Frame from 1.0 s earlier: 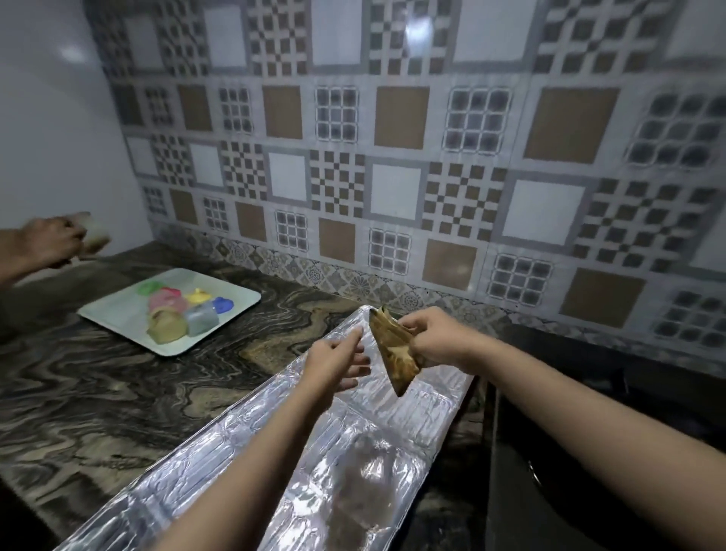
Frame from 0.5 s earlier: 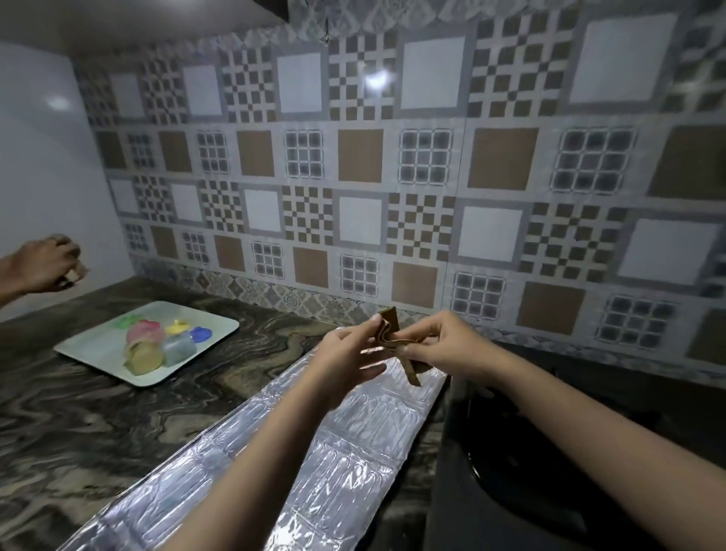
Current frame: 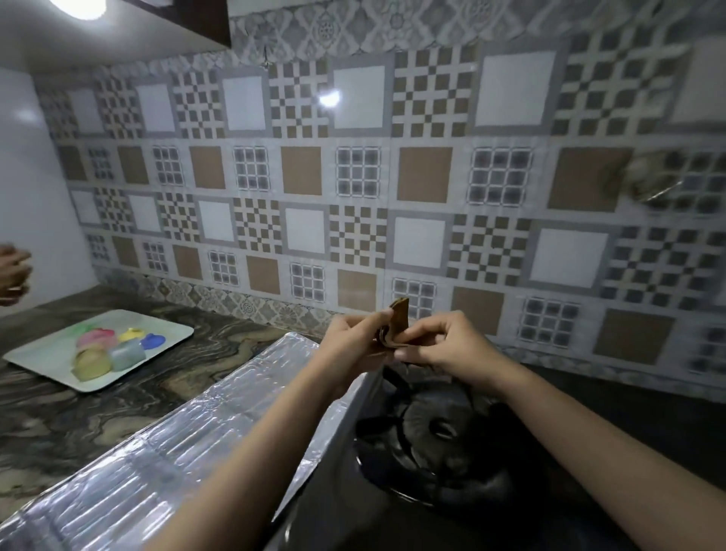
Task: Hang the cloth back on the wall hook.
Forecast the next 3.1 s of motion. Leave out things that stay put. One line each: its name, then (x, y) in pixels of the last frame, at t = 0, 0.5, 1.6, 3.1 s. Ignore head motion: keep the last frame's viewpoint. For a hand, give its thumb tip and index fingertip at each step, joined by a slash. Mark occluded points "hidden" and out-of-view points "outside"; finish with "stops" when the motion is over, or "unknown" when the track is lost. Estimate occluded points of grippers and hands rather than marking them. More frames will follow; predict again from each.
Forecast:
yellow-brown cloth: (395, 323) (531, 355) (675, 256) (637, 226)
left hand: (390, 314)/(401, 331) (484, 329)/(502, 342) (646, 226)/(646, 209) (623, 221)/(611, 218)
right hand: (393, 357)/(390, 342) (554, 339)/(548, 338) (704, 229)/(725, 220) (673, 209)/(666, 212)

